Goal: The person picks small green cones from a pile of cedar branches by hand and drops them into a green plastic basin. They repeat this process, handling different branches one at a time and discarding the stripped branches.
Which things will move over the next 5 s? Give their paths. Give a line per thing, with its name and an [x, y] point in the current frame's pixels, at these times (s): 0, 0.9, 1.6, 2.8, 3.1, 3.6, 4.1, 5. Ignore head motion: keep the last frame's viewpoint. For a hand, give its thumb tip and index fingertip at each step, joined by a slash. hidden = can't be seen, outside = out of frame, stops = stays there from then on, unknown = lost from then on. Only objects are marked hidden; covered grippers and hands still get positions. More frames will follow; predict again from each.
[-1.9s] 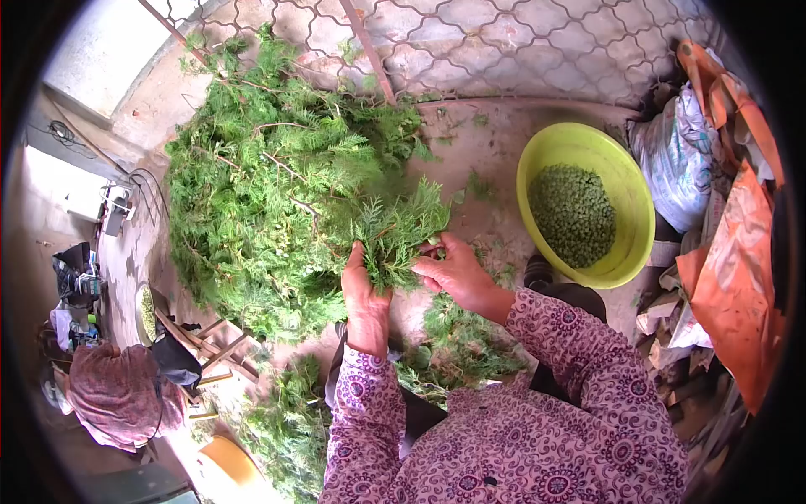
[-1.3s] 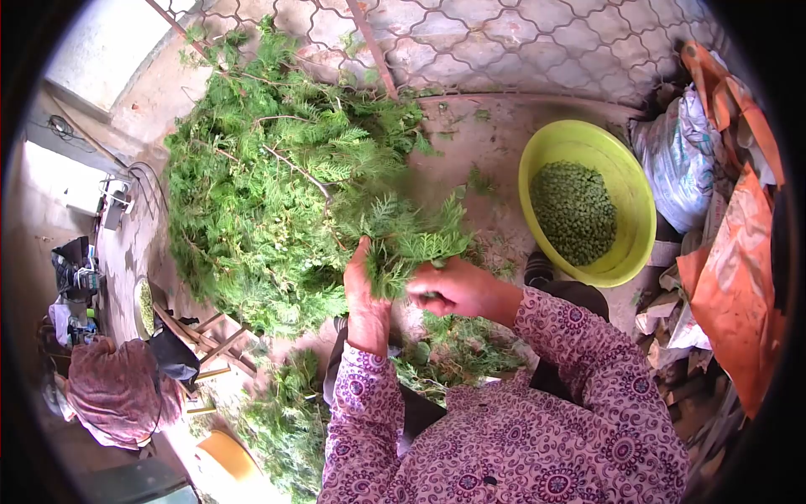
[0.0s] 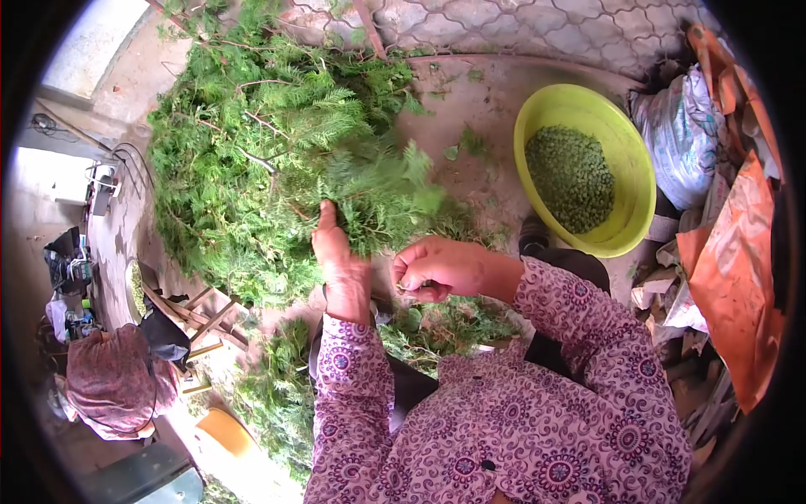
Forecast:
large cedar branch: [375, 202] [362, 194] [346, 197] [334, 187] [342, 176] [348, 202] [353, 205] [358, 217]
left hand: [323, 200]/[342, 189] [314, 204]/[331, 193] [294, 208]/[312, 195] [276, 212]/[285, 213] [292, 208]/[307, 217] [304, 208]/[318, 205] [315, 208]/[331, 200] [313, 207]/[329, 206]
right hand: [406, 288]/[412, 293] [432, 232]/[438, 218] [430, 250]/[439, 252] [417, 264]/[421, 262] [447, 203]/[441, 207] [413, 248]/[412, 245] [408, 255]/[408, 247] [397, 246]/[396, 248]

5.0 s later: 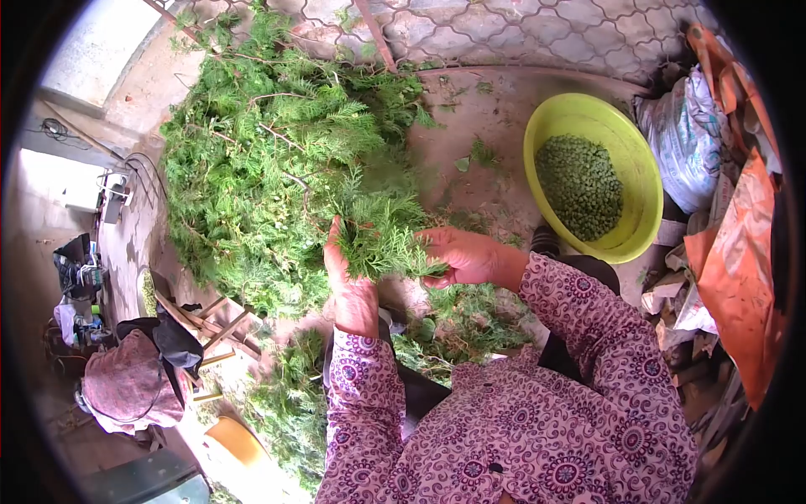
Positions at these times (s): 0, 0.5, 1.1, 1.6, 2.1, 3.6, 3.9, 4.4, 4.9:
large cedar branch: [375, 227] [363, 219] [374, 214] [374, 215] [350, 202] [366, 207] [298, 281] hidden hidden
left hand: [331, 218]/[347, 216] [321, 221]/[334, 213] [336, 211]/[345, 220] [337, 211]/[347, 218] [311, 233]/[322, 239] [324, 226]/[343, 240] [252, 298]/[265, 285] [260, 473]/[251, 477] [375, 300]/[370, 277]
right hand: [414, 254]/[413, 257] [417, 253]/[420, 250] [445, 261]/[440, 258] [452, 264]/[446, 262] [521, 200]/[519, 197] [564, 134]/[568, 124] [566, 161]/[570, 153] [540, 205]/[542, 199] [486, 272]/[497, 276]

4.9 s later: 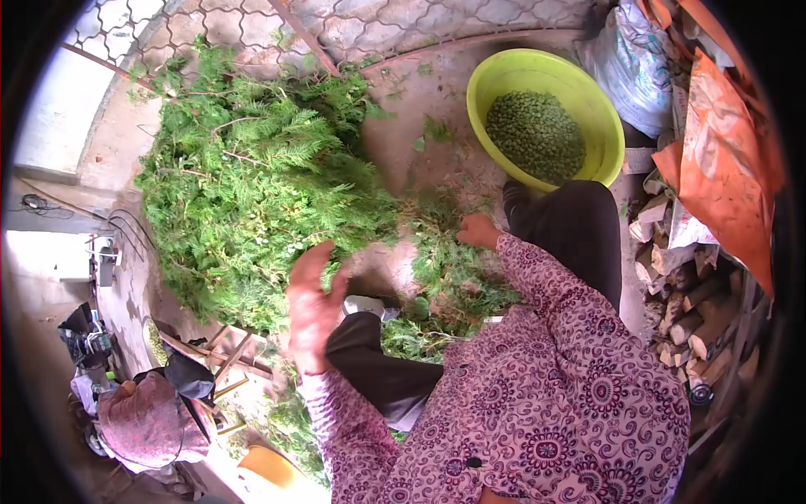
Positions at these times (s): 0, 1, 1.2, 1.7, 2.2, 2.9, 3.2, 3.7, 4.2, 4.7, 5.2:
thin cedar sprig: hidden [442, 218] [438, 221] [397, 225] [367, 212] [368, 195] [369, 195] [371, 198] [366, 201] [338, 197] [361, 197]
left hand: [342, 268]/[332, 246] [371, 275]/[361, 252] [368, 275]/[359, 251] [385, 262]/[375, 239] [341, 196]/[351, 197] [330, 178]/[339, 181] [330, 180]/[338, 182] [338, 185]/[344, 188] [335, 190]/[343, 195] [293, 202]/[302, 202] [326, 187]/[333, 190]
right hand: [461, 235]/[473, 237] [452, 227]/[457, 226] [444, 232]/[451, 229] [415, 227]/[422, 224] [393, 148]/[394, 152] [393, 154]/[386, 168] [389, 165]/[383, 178] [390, 164]/[387, 168] [389, 182]/[392, 177] [398, 154]/[399, 158] [375, 200]/[379, 194]

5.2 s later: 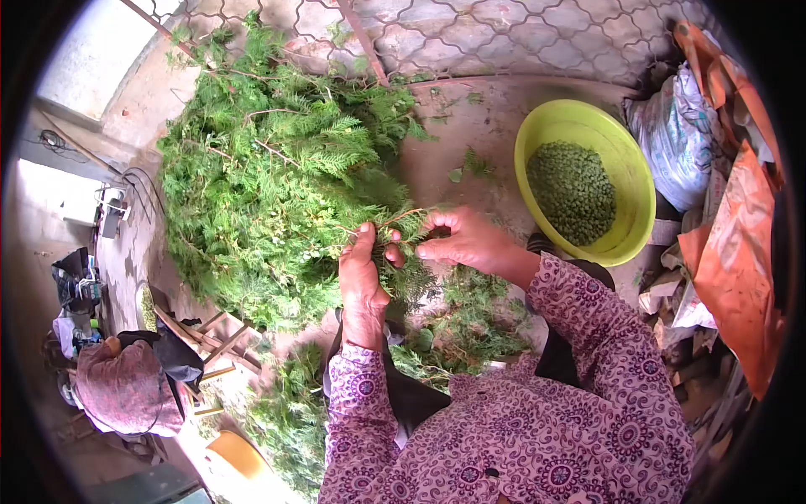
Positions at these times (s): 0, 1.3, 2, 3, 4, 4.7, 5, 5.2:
thin cedar sprig: [403, 239] [417, 226] [425, 241] [418, 220] [422, 217] [434, 215] [400, 211] [397, 207]
left hand: [370, 224]/[376, 227] [401, 234]/[394, 233] [424, 248]/[418, 249] [405, 234]/[406, 239] [408, 230]/[408, 242] [413, 232]/[412, 243] [374, 220]/[382, 218] [371, 218]/[378, 214]
right hand: [421, 251]/[424, 243] [433, 223]/[432, 231] [445, 241]/[446, 238] [421, 231]/[418, 225] [449, 229]/[448, 230] [457, 220]/[458, 210] [572, 130]/[574, 127] [592, 140]/[595, 139]

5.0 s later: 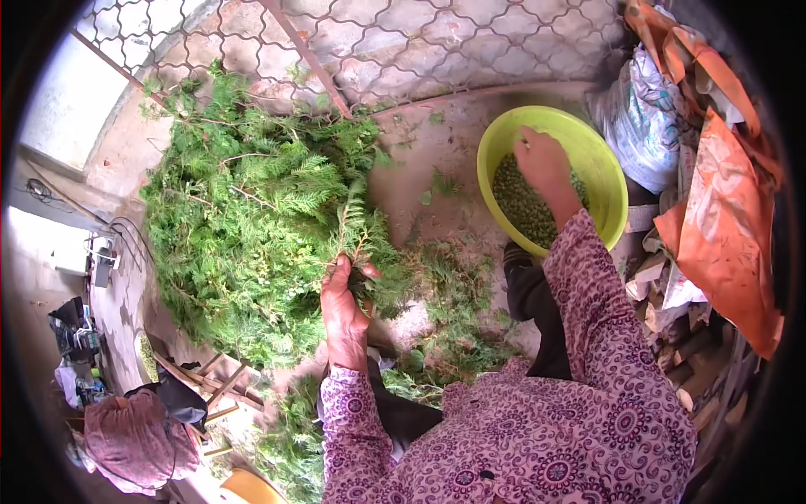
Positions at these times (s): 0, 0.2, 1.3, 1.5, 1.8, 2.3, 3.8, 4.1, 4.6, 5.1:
thin cedar sprig: [363, 246] [359, 243] [368, 240] [371, 239] [372, 242] [353, 255] [385, 247] [386, 250] [384, 261] [213, 419]
left hand: [340, 256]/[348, 254] [336, 255]/[343, 251] [377, 253]/[378, 253] [384, 260]/[386, 256] [387, 263]/[387, 255] [342, 261]/[345, 257] [402, 273]/[399, 282] [408, 278]/[408, 280] [388, 291]/[389, 284] [227, 432]/[224, 425]
right hand: [522, 140]/[525, 136] [545, 145]/[549, 143] [401, 265]/[393, 242] [402, 270]/[394, 250] [402, 269]/[395, 254] [422, 233]/[418, 227] [406, 271]/[414, 255] [406, 271]/[418, 265] [428, 264]/[432, 271] [573, 167]/[581, 159]

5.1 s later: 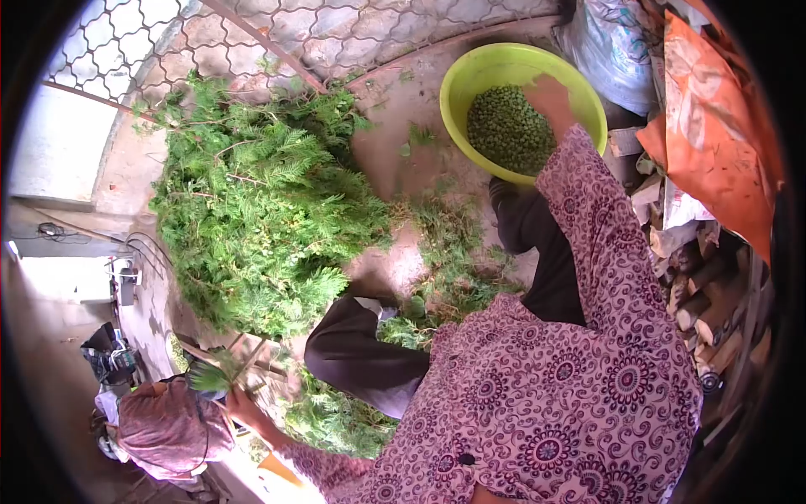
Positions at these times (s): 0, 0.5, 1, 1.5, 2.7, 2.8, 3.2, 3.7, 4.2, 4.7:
thin cedar sprig: [222, 375] [254, 404] [237, 399] hidden hidden hidden hidden hidden hidden hidden
small cedar tuft with cones: hidden hidden hidden hidden [368, 255] [367, 256] [341, 249] [315, 253] [305, 247] [306, 249]
left hand: [234, 386]/[232, 381] [268, 417]/[265, 413] [247, 416]/[241, 407] [274, 353]/[260, 349] [376, 266]/[367, 241] [376, 266]/[369, 241] [350, 255]/[343, 239] [313, 257]/[303, 247] [303, 249]/[291, 244] [304, 248]/[293, 244]
right hand: [527, 86]/[536, 78] [493, 125]/[499, 122] [485, 190]/[489, 184] [469, 239]/[477, 235] [380, 259]/[389, 249] [378, 257]/[384, 244] [352, 225]/[349, 224] [435, 241]/[434, 233] [431, 238]/[436, 236] [444, 202]/[453, 180]

